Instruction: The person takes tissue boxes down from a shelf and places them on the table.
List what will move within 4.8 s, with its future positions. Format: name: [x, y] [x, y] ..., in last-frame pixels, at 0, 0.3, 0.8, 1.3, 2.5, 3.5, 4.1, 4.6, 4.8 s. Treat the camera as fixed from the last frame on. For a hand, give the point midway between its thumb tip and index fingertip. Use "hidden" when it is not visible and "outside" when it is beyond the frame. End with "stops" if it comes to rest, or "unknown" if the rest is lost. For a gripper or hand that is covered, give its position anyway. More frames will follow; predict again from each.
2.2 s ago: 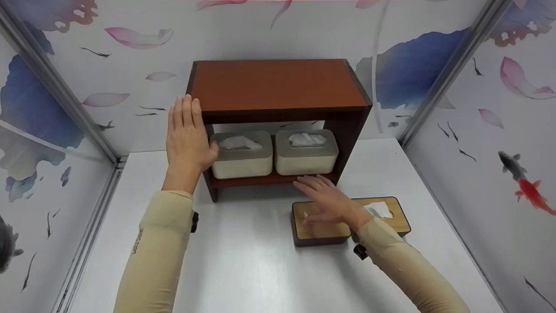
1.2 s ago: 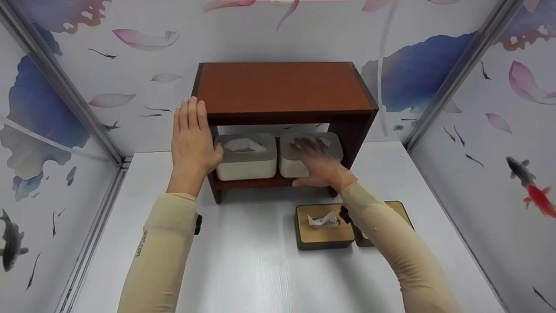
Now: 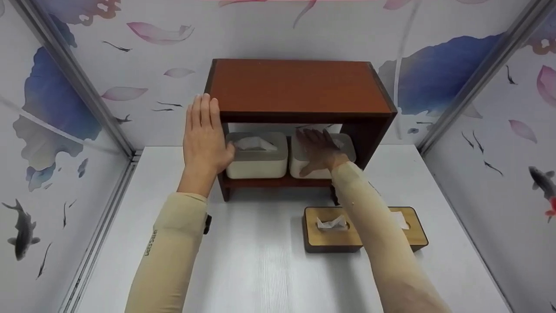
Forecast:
cream tissue box: [322, 155] [322, 155] [323, 157] [323, 160] [326, 173] [322, 189] [304, 204] [290, 210] [284, 212]
right hand: [302, 154] [302, 154] [302, 156] [302, 161] [303, 173] [298, 190] [280, 207] [267, 212] [262, 213]

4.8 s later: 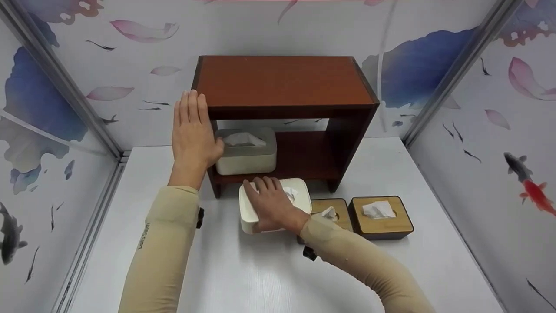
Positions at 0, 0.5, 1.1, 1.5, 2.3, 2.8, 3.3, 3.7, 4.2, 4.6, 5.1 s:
cream tissue box: [275, 204] [262, 208] [260, 215] stops
right hand: [253, 206] [241, 209] [240, 215] [242, 218] [242, 219] [242, 220] [256, 204] [284, 189] [321, 177] [353, 166] [375, 143]

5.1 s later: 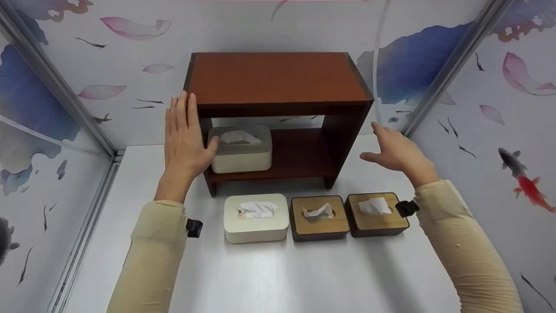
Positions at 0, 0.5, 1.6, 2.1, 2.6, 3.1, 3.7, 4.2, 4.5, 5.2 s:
cream tissue box: [240, 148] [240, 148] [240, 148] [241, 147] [242, 146] [241, 148] [241, 148] [244, 151] [246, 153] [249, 162]
left hand: [212, 118] [242, 167] [247, 154] [249, 144] [266, 143] [270, 144] [269, 146] [274, 152] [277, 154] [281, 163]
right hand: [370, 140] [373, 118] [357, 112] stops

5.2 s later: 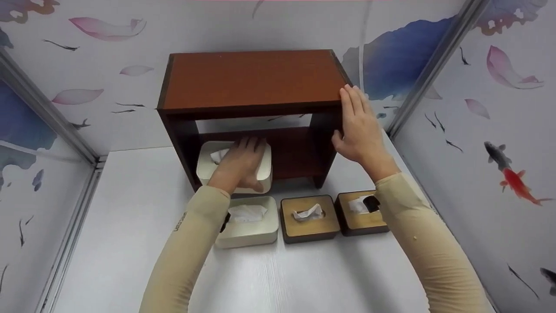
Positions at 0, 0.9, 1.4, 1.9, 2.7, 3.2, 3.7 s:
cream tissue box: [235, 166] [224, 190] [196, 204] [163, 215] [155, 225] [163, 231] hidden
left hand: [269, 165] [261, 192] [235, 203] [206, 210] [193, 219] [199, 224] unknown

